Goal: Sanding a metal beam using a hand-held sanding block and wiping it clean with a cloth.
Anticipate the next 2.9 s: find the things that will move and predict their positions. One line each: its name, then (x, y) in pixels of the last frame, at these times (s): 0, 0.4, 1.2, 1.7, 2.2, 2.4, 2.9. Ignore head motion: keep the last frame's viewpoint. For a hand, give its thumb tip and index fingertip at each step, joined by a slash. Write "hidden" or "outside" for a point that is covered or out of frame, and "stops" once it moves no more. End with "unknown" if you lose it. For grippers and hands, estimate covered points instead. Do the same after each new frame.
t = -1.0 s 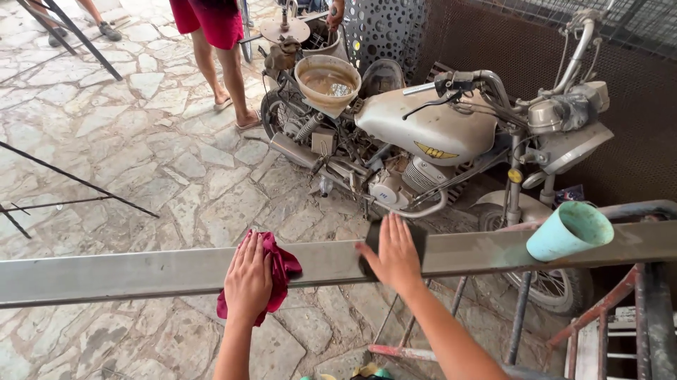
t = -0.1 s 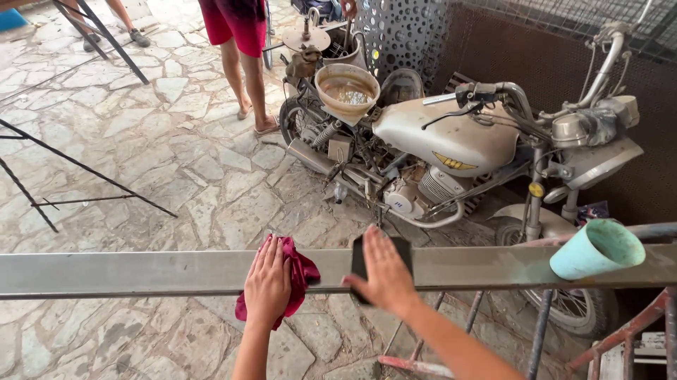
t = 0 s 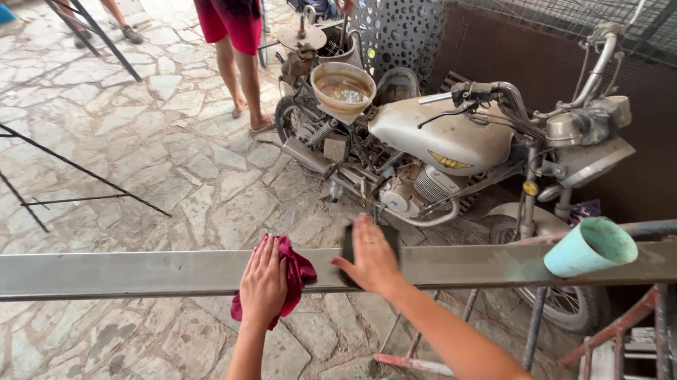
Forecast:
black sanding block: (369, 254) (387, 259) (366, 279) (374, 272) (377, 265) (337, 262) (337, 271)
right hand: (329, 259)/(356, 220) (348, 261)/(374, 222) (324, 298)/(345, 247) (331, 290)/(355, 240) (334, 282)/(360, 238) (295, 282)/(318, 236) (294, 291)/(314, 237)

